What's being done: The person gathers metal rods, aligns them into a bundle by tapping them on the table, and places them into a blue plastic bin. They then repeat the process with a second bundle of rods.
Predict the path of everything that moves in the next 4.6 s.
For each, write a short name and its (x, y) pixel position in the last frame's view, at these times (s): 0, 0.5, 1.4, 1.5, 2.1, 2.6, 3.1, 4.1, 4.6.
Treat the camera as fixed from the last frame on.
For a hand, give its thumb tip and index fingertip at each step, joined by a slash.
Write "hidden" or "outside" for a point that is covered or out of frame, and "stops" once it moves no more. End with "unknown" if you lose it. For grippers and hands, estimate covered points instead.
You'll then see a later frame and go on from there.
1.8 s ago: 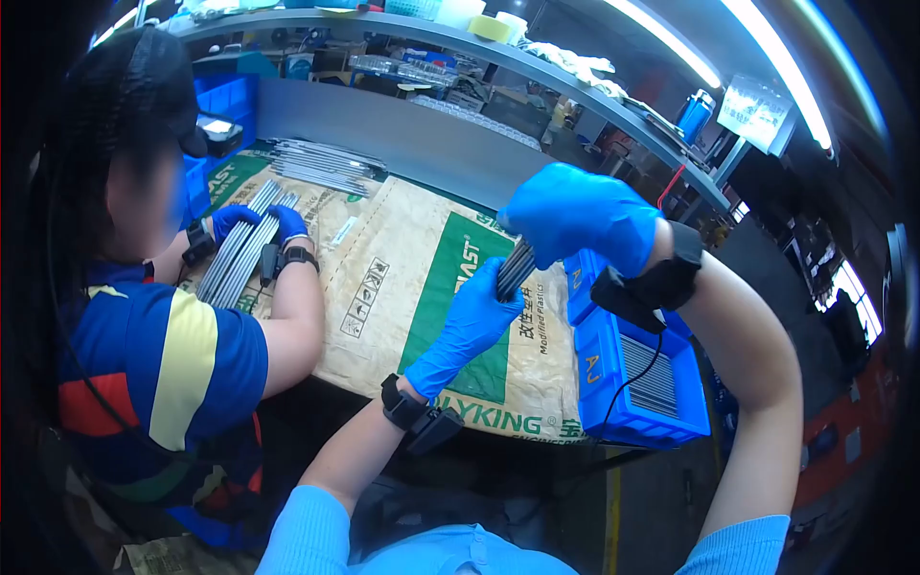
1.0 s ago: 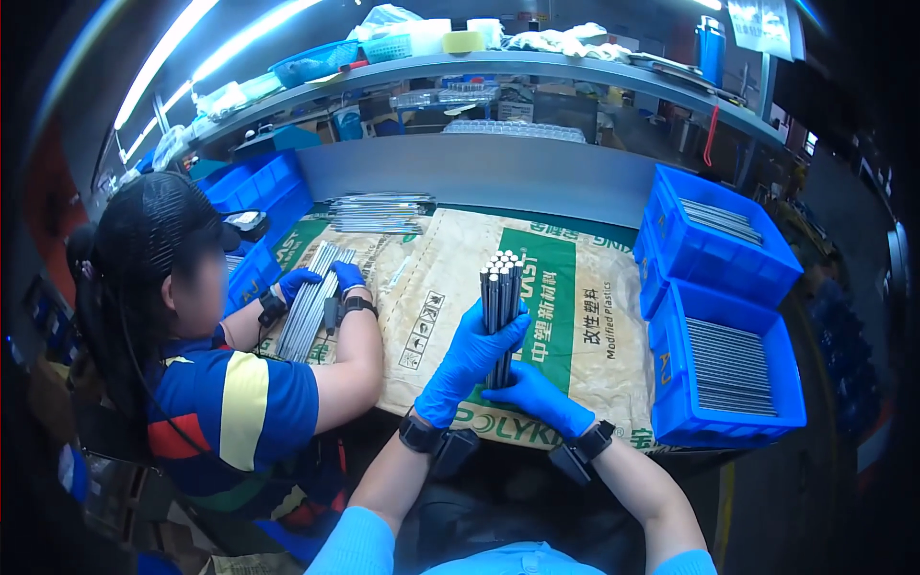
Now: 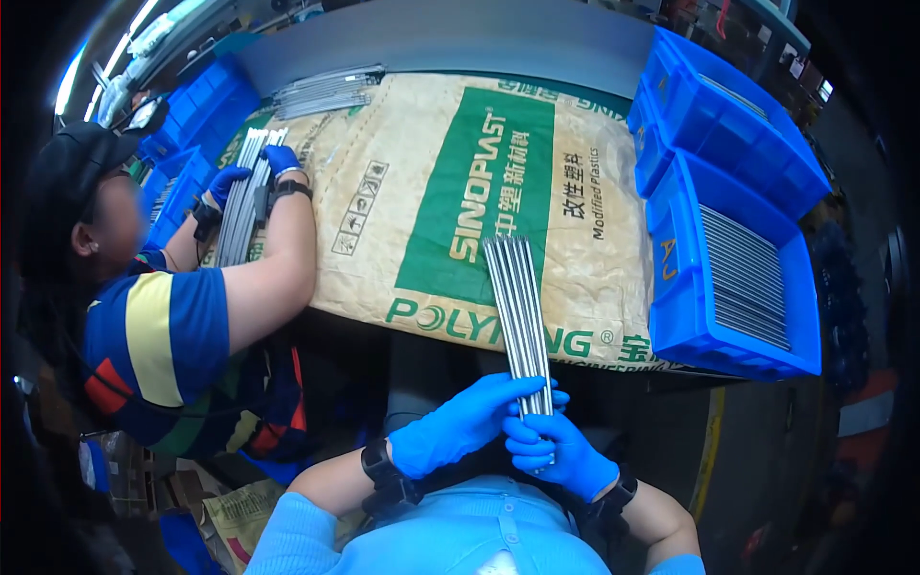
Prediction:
bundle of metal rods: (523, 338) (500, 355) (491, 354) (491, 354) (480, 356) (486, 354) (485, 355) (506, 337) (504, 340)
left hand: (539, 378)/(553, 384) (510, 380)/(524, 384) (486, 380)/(502, 380) (485, 381)/(502, 381) (479, 386)/(491, 378) (485, 386)/(497, 380) (479, 387)/(492, 381) (492, 390)/(505, 379) (486, 392)/(500, 384)
right hand: (529, 414)/(516, 415) (494, 415)/(469, 421) (499, 427)/(485, 422) (502, 429)/(486, 422) (501, 435)/(482, 428) (501, 439)/(484, 428) (504, 435)/(488, 427) (510, 428)/(503, 414) (509, 427)/(499, 417)

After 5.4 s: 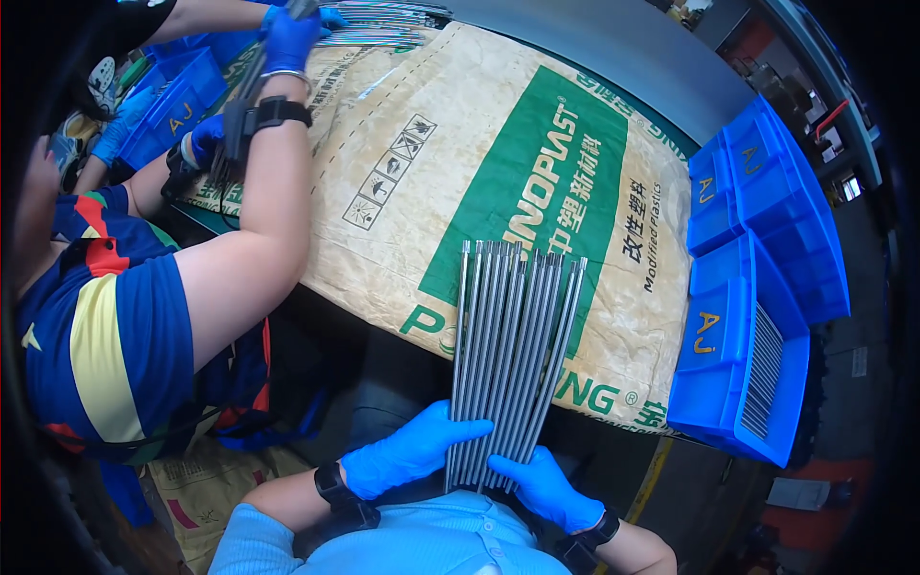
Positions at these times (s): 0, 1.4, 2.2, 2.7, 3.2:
left hand: (489, 425)/(501, 412) (496, 403)/(506, 391) (487, 390)/(497, 378) (485, 449)/(487, 418) (474, 445)/(481, 426)
right hand: (492, 463)/(486, 441) (515, 457)/(490, 443) (511, 465)/(485, 441) stops

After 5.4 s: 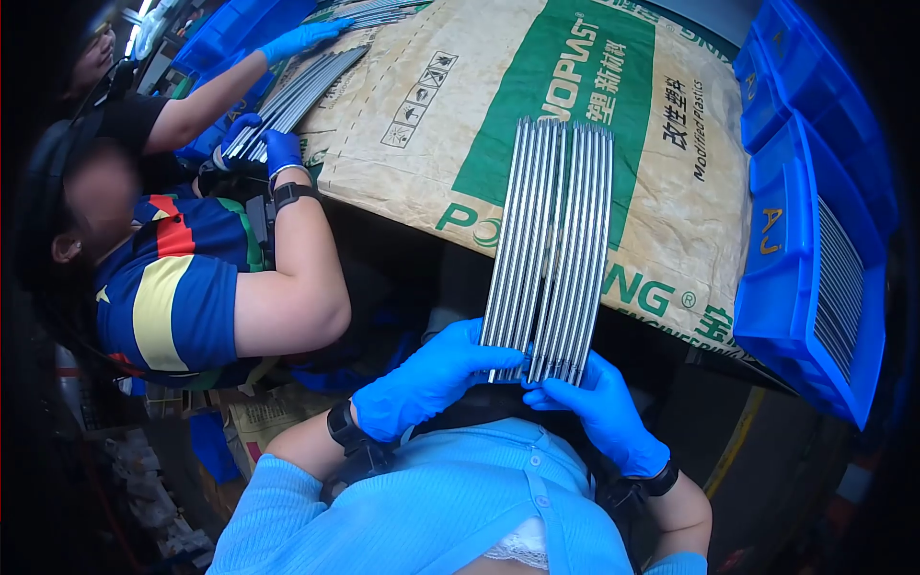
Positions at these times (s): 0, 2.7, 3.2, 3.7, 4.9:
bundle of metal rods: (551, 253) (540, 252) (538, 249) (542, 249) (428, 300)
left hand: (520, 354)/(534, 335) (517, 342)/(537, 329) (512, 326)/(545, 324) (521, 323)/(540, 312) (384, 306)/(437, 372)

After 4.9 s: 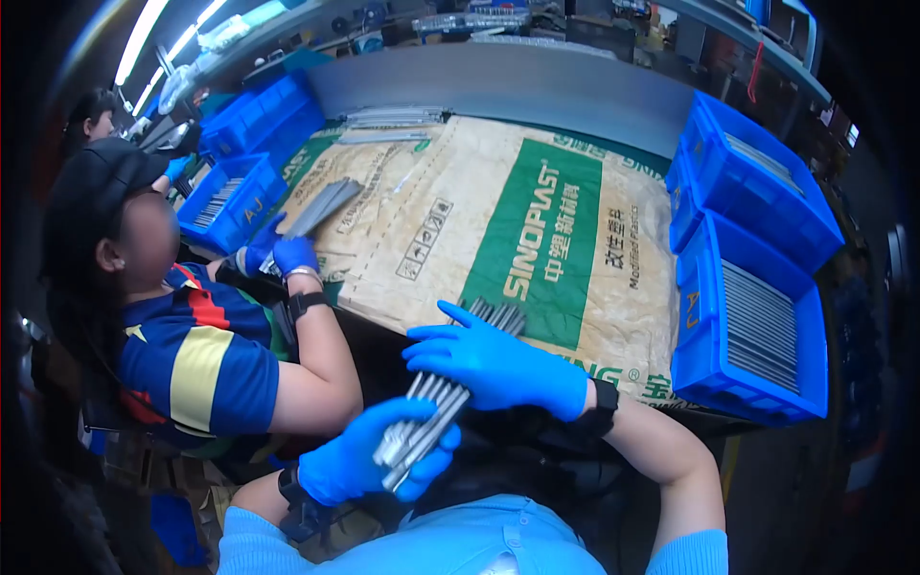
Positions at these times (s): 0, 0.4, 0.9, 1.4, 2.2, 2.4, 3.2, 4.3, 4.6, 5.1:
bundle of metal rods: (448, 388) (504, 216) (523, 266) (476, 283) (505, 255) (508, 255) (547, 267) (518, 376) stops
left hand: (423, 389)/(462, 433) (409, 223)/(459, 212) (558, 243)/(576, 199) (466, 302)/(496, 266) (515, 213)/(551, 195) (520, 222)/(557, 202) (574, 277)/(574, 279) (513, 401)/(526, 408) (515, 406)/(529, 407) (514, 410)/(523, 405)
right hand: (451, 379)/(417, 356) (477, 228)/(479, 217) (500, 322)/(492, 302) (499, 337)/(499, 315) (503, 331)/(504, 312) (504, 332)/(504, 312) (512, 347)/(514, 328) (526, 443)/(506, 435) (528, 452)/(510, 436) (522, 444)/(504, 438)

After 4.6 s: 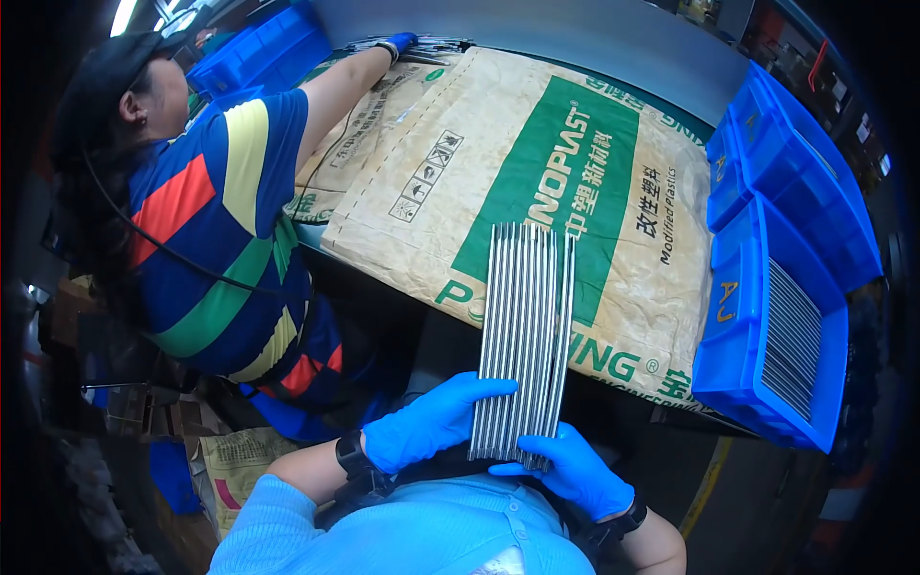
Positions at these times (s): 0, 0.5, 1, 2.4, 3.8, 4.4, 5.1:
bundle of metal rods: (525, 346) (522, 346) (517, 345) (529, 333) (566, 194) (819, 388) (783, 367)
left hand: (513, 384)/(530, 384) (512, 389)/(523, 381) (503, 386)/(518, 381) (525, 394)/(542, 390) (606, 150)/(602, 172) (488, 297)/(498, 273) (474, 282)/(486, 266)
right hand: (523, 438)/(504, 415) (517, 428)/(498, 416) (517, 440)/(504, 420) (516, 404)/(479, 400) (556, 287)/(575, 259) (830, 415)/(834, 398) (796, 388)/(799, 367)

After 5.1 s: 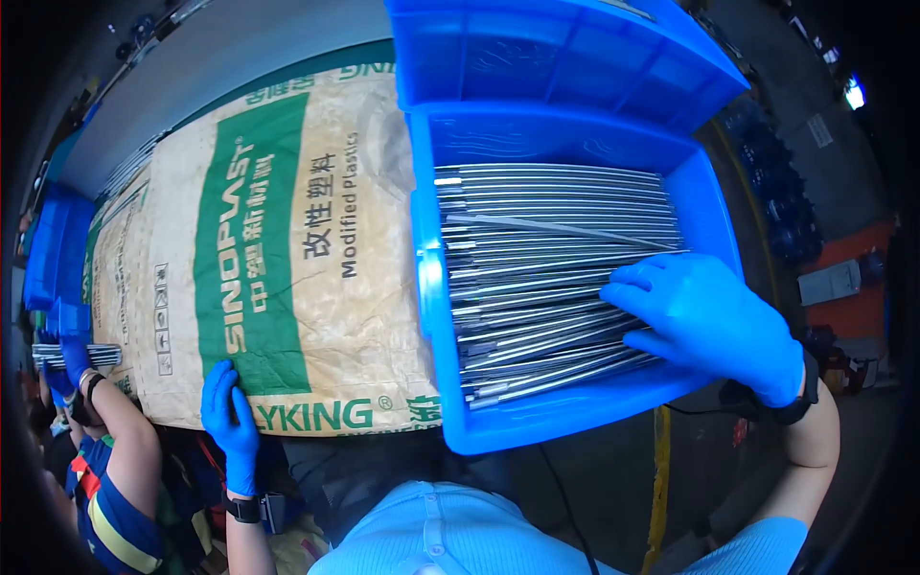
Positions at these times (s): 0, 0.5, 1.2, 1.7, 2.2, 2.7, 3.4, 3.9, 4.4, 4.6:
left hand: (232, 389)/(231, 371) (240, 378)/(238, 364) (254, 374)/(242, 358) (182, 347)/(168, 340) (215, 358)/(206, 345) (222, 360)/(214, 346) (217, 372)/(206, 356) (218, 374)/(205, 358) (216, 369)/(205, 355) (214, 361)/(203, 349)
right hand: (638, 329)/(629, 302) (642, 299)/(638, 285) (620, 243)/(619, 229) (171, 222)/(174, 207) (142, 199)/(124, 188) (153, 180)/(158, 183) (150, 168)/(150, 149) (143, 180)/(145, 178) (137, 174)/(139, 173) (133, 163)/(134, 161)

